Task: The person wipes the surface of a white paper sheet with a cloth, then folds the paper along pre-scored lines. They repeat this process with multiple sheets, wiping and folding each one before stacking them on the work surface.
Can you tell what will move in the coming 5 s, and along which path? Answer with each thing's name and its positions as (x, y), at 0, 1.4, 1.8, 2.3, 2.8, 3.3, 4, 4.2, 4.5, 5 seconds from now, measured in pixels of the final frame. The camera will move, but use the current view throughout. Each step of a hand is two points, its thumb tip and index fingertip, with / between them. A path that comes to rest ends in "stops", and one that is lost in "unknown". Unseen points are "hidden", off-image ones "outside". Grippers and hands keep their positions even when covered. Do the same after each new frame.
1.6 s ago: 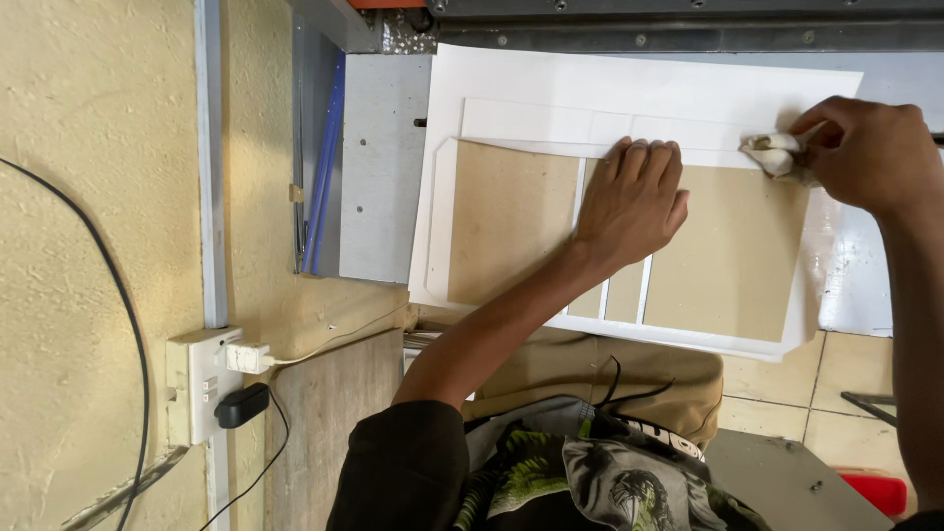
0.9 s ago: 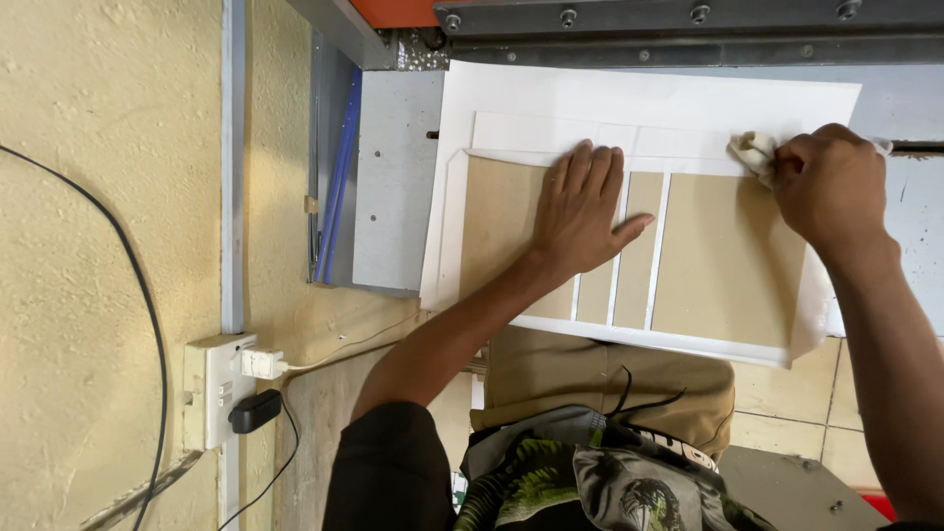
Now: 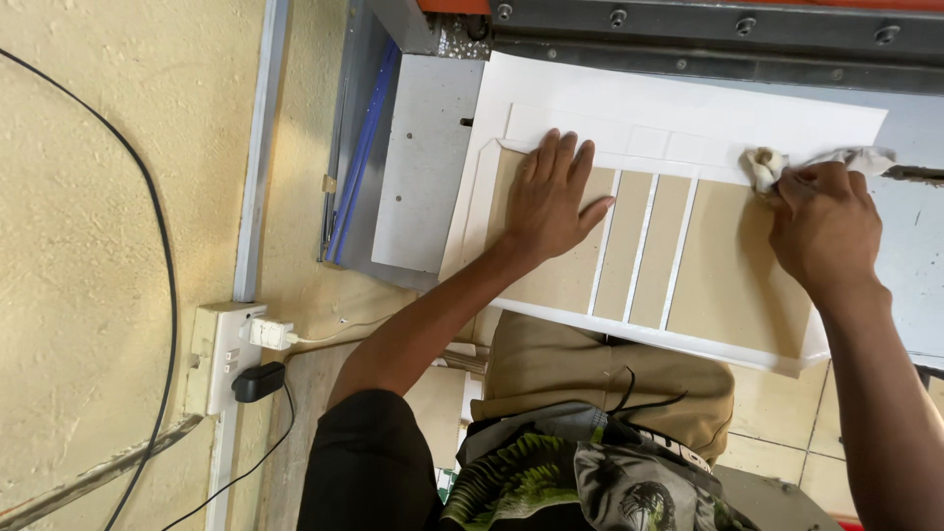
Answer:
crumpled white cloth: (773, 167) (561, 142) (645, 161) (551, 144) (715, 154) (504, 149) (938, 164) outside outside outside
left hand: (620, 201)/(593, 144) (547, 184)/(545, 169) (540, 183)/(544, 167) (532, 188)/(543, 183) (530, 197)/(545, 204) (540, 191)/(553, 182) (526, 189)/(538, 194) (523, 238)/(539, 233) (547, 322)/(542, 315) (574, 305)/(573, 302)
right hand: (794, 206)/(783, 187) (576, 155)/(567, 157) (666, 158)/(659, 151) (580, 155)/(581, 152) (724, 166)/(730, 160) (530, 146)/(525, 154) outside outside (746, 193)/(758, 162) (627, 157)/(685, 179)

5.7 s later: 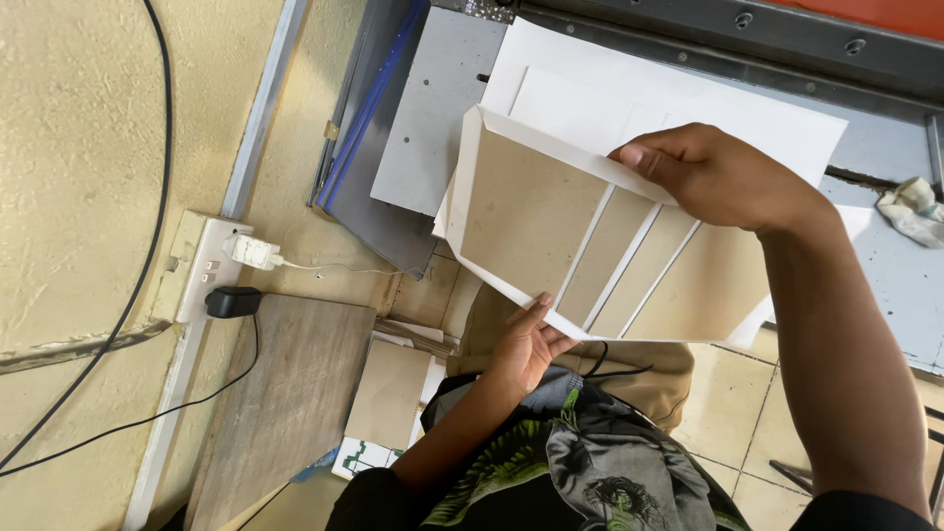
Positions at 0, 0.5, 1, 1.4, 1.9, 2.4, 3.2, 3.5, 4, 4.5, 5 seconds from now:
crumpled white cloth: (915, 212) (915, 212) (915, 212) (915, 212) (915, 212) (915, 212) (915, 212) (915, 212) (915, 212) (915, 212) (750, 166)
cardboard cover with white paper edges: (622, 254) (605, 206) (585, 184) (555, 158) (617, 211) (614, 218) stops
left hand: (546, 301)/(551, 299) (500, 257)/(503, 264) (477, 218)/(480, 225) (443, 89)/(425, 111) (670, 133)/(693, 142) (675, 169)/(689, 169) (547, 135)/(550, 108) (527, 136)/(527, 107) (716, 198)/(736, 166) (732, 227)/(742, 212) (711, 218)/(728, 217)
right hand: (627, 151)/(628, 199) (711, 110)/(676, 131) (715, 163)/(733, 139) (645, 232)/(667, 261) (551, 303)/(557, 275) (722, 217)/(734, 169) (743, 229)/(773, 192) (743, 236)/(770, 194) (754, 251)/(760, 211) (740, 245)/(738, 230) (755, 191)/(747, 182)

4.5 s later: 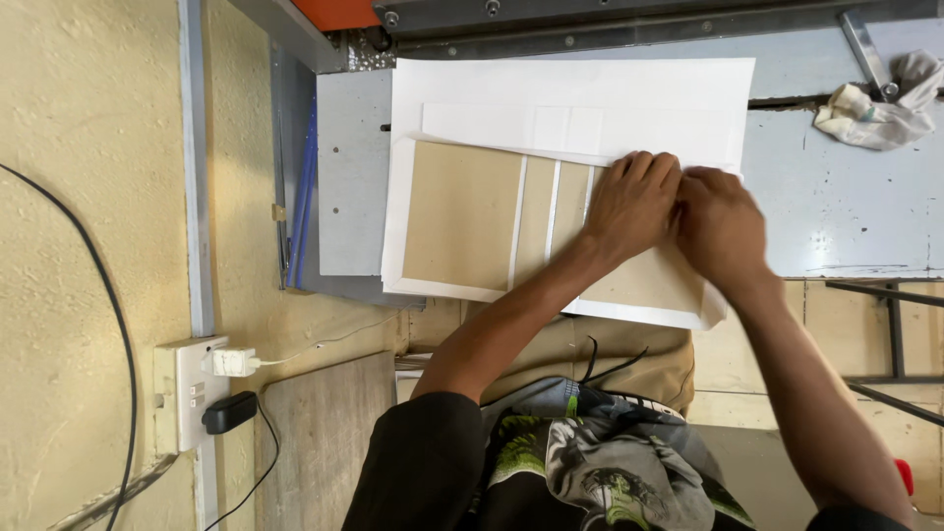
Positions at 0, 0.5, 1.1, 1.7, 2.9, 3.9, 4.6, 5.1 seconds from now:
crumpled white cloth: (878, 112) (666, 127) (696, 131) (646, 126) (712, 168) (532, 115) (604, 135) (806, 118)
left hand: (667, 194)/(672, 177) (642, 194)/(658, 187) (633, 176)/(646, 189) (599, 195)/(601, 187) (587, 192)/(590, 179) (523, 196)/(527, 183) (506, 174)/(519, 179) (502, 176)/(513, 154)
right hand: (683, 207)/(677, 192) (680, 150)/(670, 142) (697, 173)/(684, 175) (632, 162)/(620, 161) (718, 209)/(716, 223) (530, 154)/(527, 154) (611, 186)/(608, 182) (835, 142)/(829, 121)

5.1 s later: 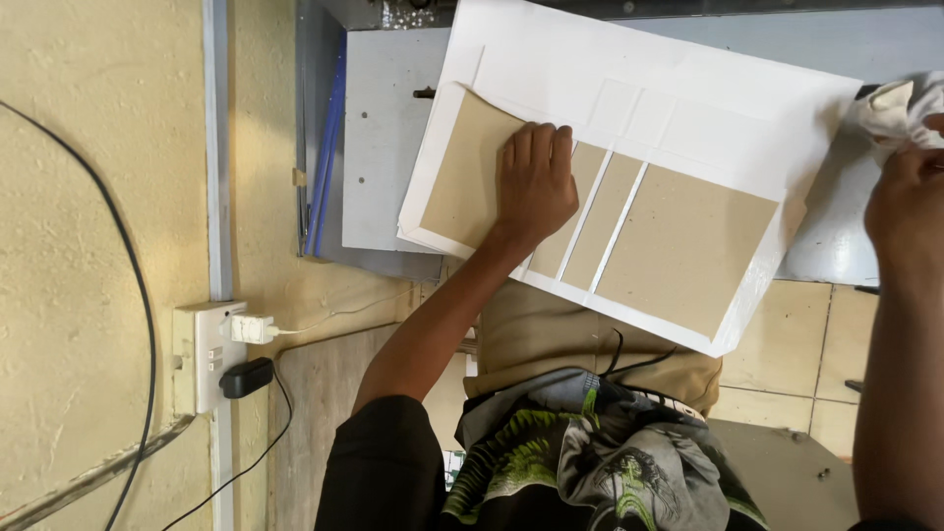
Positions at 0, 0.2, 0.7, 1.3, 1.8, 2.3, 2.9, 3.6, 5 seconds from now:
crumpled white cloth: (900, 117) (871, 139) (871, 139) (892, 110) (685, 85) (724, 111) (716, 103) (840, 146) (750, 126)
cardboard cover with white paper edges: (587, 217) (588, 218) (606, 220) (670, 248) (670, 243) (672, 241) (666, 230) (673, 245) (678, 241)
left hand: (549, 158)/(564, 135) (554, 159)/(565, 135) (576, 168)/(597, 104) (627, 179)/(622, 135) (601, 162)/(598, 128) (583, 166)/(603, 126) (576, 153)/(580, 132) (551, 172)/(570, 165) (546, 135)/(537, 92)
right hand: (928, 146)/(924, 122) (711, 161)/(715, 166) (655, 130)/(681, 167) (835, 136)/(853, 112) (637, 139)/(626, 126) (685, 165)/(656, 154) (678, 156)/(657, 158) (788, 191)/(780, 182) (556, 135)/(552, 140)

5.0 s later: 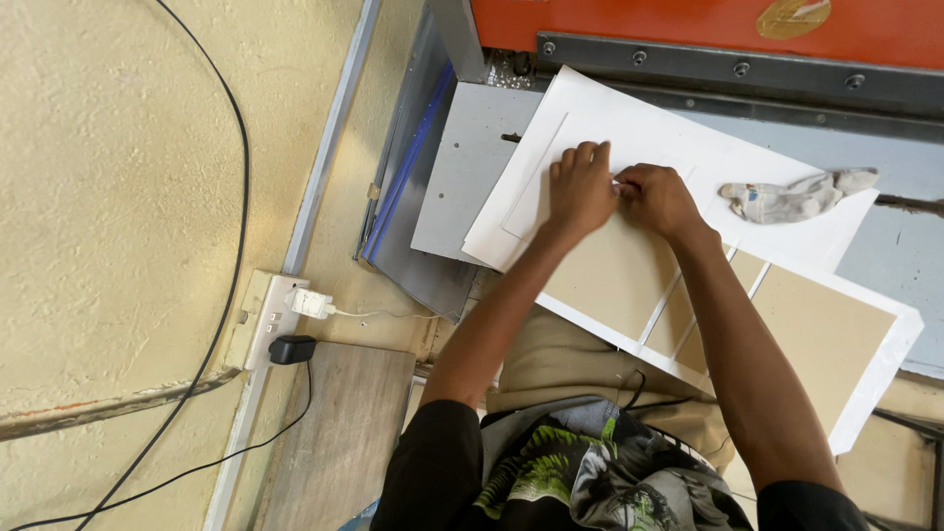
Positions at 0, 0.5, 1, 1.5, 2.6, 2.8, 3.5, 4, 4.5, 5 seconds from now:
cardboard cover with white paper edges: (715, 291) (711, 302) (715, 305) (717, 305) (718, 305) stops
left hand: (608, 182)/(607, 146) (590, 180)/(598, 185) (600, 179)/(607, 183) (597, 182)/(607, 182) (542, 320)/(543, 322) (547, 325)/(546, 335) (567, 335)/(560, 341) (566, 319)/(564, 342) (545, 306)/(562, 335) (553, 313)/(570, 342)
right hand: (617, 184)/(613, 187) (613, 190)/(611, 194) (614, 192)/(612, 195) (612, 196)/(610, 199) (610, 196)/(609, 198) (611, 197)/(611, 199) stops

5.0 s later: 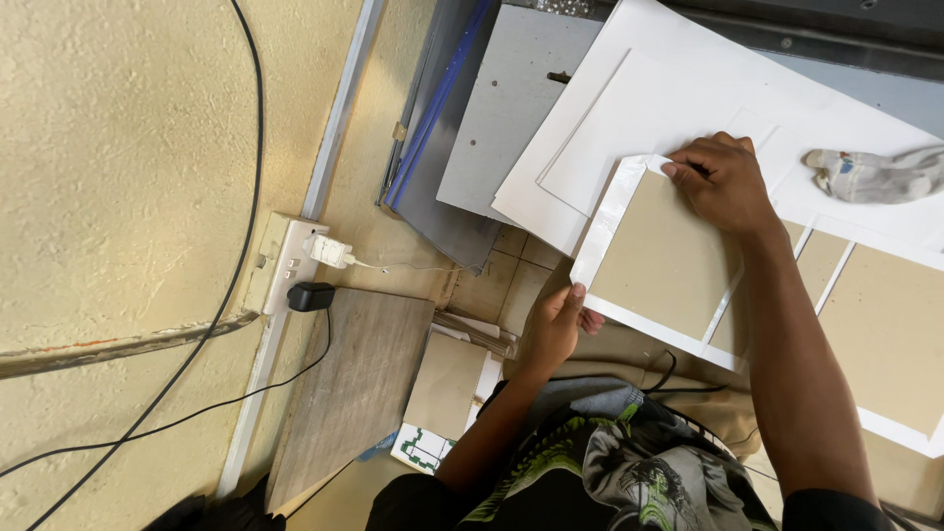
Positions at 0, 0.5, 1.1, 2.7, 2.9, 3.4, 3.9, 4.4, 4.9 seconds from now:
crumpled white cloth: (876, 176) (876, 176) (876, 176) (876, 176) (876, 176) (876, 176) (743, 139) (659, 87) (674, 59)
cardboard cover with white paper edges: (779, 296) (771, 262) (755, 229) (768, 217) (770, 219) (763, 221) (756, 216) (755, 206) (757, 217)
left hand: (581, 287)/(596, 317) (588, 262)/(592, 281) (582, 187)/(589, 169) (676, 172)/(667, 107) (659, 222)/(640, 134) (659, 256)/(624, 184) (660, 253)/(625, 195) stops
right hand: (668, 165)/(668, 168) (650, 122)/(643, 129) (663, 75)/(673, 71) (728, 32)/(692, 75) (731, 33)/(694, 76) (771, 38)/(749, 57) (750, 158)/(766, 152) (658, 118)/(659, 122) (698, 82)/(689, 86)

